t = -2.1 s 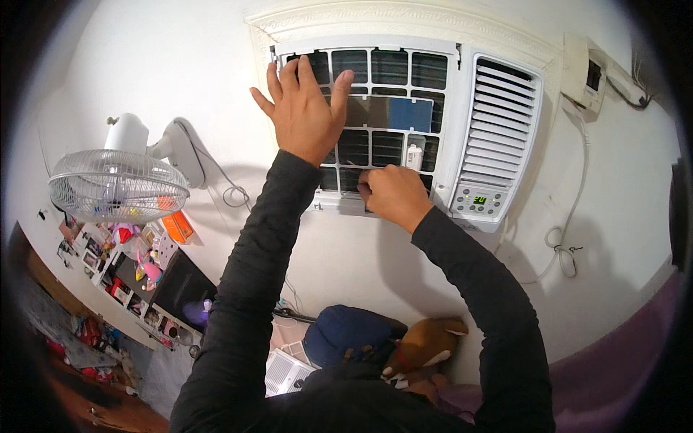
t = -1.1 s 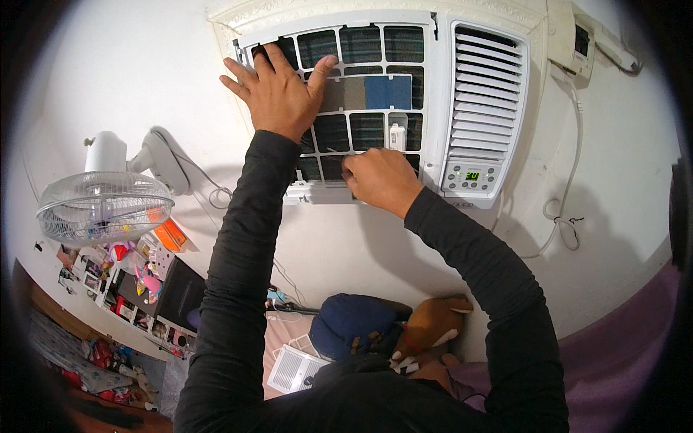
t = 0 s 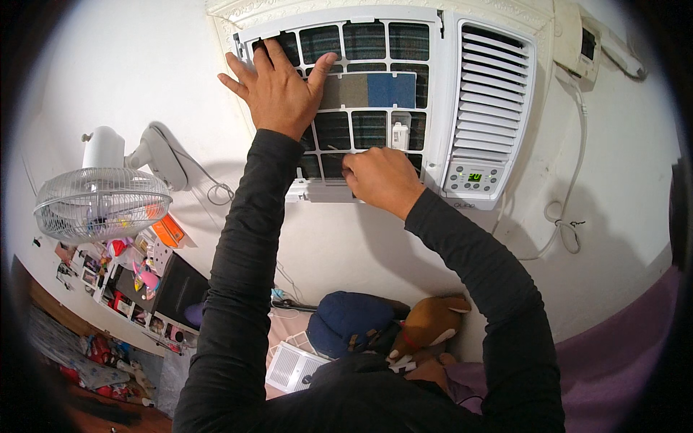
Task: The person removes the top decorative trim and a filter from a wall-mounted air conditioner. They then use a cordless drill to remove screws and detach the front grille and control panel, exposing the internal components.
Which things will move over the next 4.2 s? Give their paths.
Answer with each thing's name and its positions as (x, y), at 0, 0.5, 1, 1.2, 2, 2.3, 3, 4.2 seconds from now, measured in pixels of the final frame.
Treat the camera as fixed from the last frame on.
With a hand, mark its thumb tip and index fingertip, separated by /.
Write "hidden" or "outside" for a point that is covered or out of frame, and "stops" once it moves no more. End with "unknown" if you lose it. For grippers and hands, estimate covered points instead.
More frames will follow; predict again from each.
left hand: (335, 65)/(266, 39) (335, 64)/(266, 41) (334, 64)/(268, 40) (334, 65)/(267, 40) (336, 63)/(268, 40) (337, 62)/(266, 38) (345, 69)/(276, 33) (336, 107)/(296, 35)
right hand: (350, 174)/(355, 173) (352, 174)/(357, 174) (350, 174)/(356, 173) (351, 174)/(356, 174) (361, 137)/(361, 116) (360, 93)/(375, 43) (359, 101)/(386, 32) (381, 121)/(394, 31)

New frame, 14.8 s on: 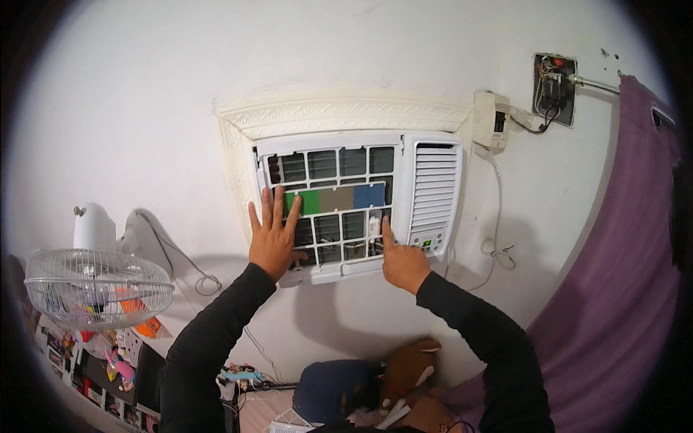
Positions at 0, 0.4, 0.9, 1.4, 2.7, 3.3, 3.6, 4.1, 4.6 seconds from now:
cream embossed decorative trim strip: (344, 115) (344, 115) (344, 116) (345, 113) (344, 98) (340, 107) stops
left hand: (304, 257)/(297, 196) (300, 257)/(290, 198) (294, 173)/(296, 155) (307, 129)/(300, 109) (297, 100)/(298, 89) (317, 138)/(302, 150) (324, 142)/(301, 135) (311, 131)/(299, 137) (312, 131)/(301, 135)
right hand: (390, 260)/(392, 218) (434, 183)/(434, 183) (451, 120)/(446, 125) (448, 102)/(449, 102) (355, 126)/(364, 130) (363, 123)/(364, 125) (400, 123)/(401, 127) (421, 117)/(416, 119) (421, 112)/(418, 114)

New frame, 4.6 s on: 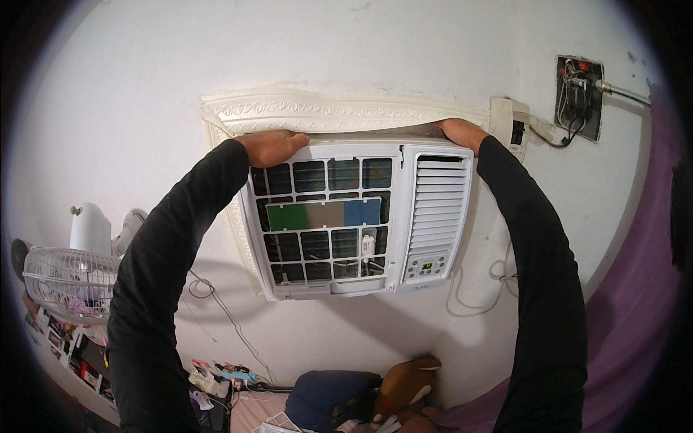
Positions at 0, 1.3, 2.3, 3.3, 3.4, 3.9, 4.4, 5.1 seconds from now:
cream embossed decorative trim strip: (346, 114) (344, 116) (346, 113) (345, 111) (345, 112) (351, 110) (350, 101) (348, 99)
left hand: (306, 138)/(298, 141) (317, 132)/(299, 141) (314, 119)/(303, 122) (355, 131)/(339, 137) (360, 132)/(343, 137) (359, 128)/(345, 134) (355, 110)/(349, 115) (350, 106)/(349, 112)
right hand: (431, 119)/(428, 121) (437, 129)/(434, 131) (445, 121)/(438, 130) (443, 123)/(440, 130) (442, 124)/(440, 131) (448, 124)/(447, 132) (449, 122)/(445, 128) (452, 125)/(459, 129)

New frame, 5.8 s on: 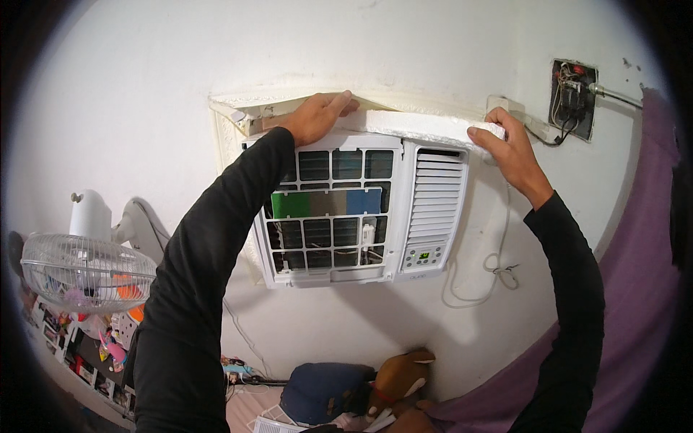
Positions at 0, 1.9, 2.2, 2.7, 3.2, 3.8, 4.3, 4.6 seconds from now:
cream embossed decorative trim strip: (349, 89) hidden (401, 111) (347, 95) (345, 112) stops
long white foam strip: (409, 126) (522, 412) (432, 401) (389, 405) (368, 427) stops
left hand: (348, 93)/(351, 106) (349, 84)/(359, 91) (350, 86)/(355, 97) (352, 97)/(355, 107) (307, 238)/(312, 214) (292, 219)/(273, 196) (292, 214)/(272, 199) (291, 208)/(275, 201)
right hand: (472, 132)/(487, 136) (633, 339)/(634, 316) (445, 368)/(456, 364) (404, 384)/(419, 382) (381, 269)/(380, 255) (372, 212)/(383, 187) (373, 209)/(379, 190) (366, 207)/(375, 190)

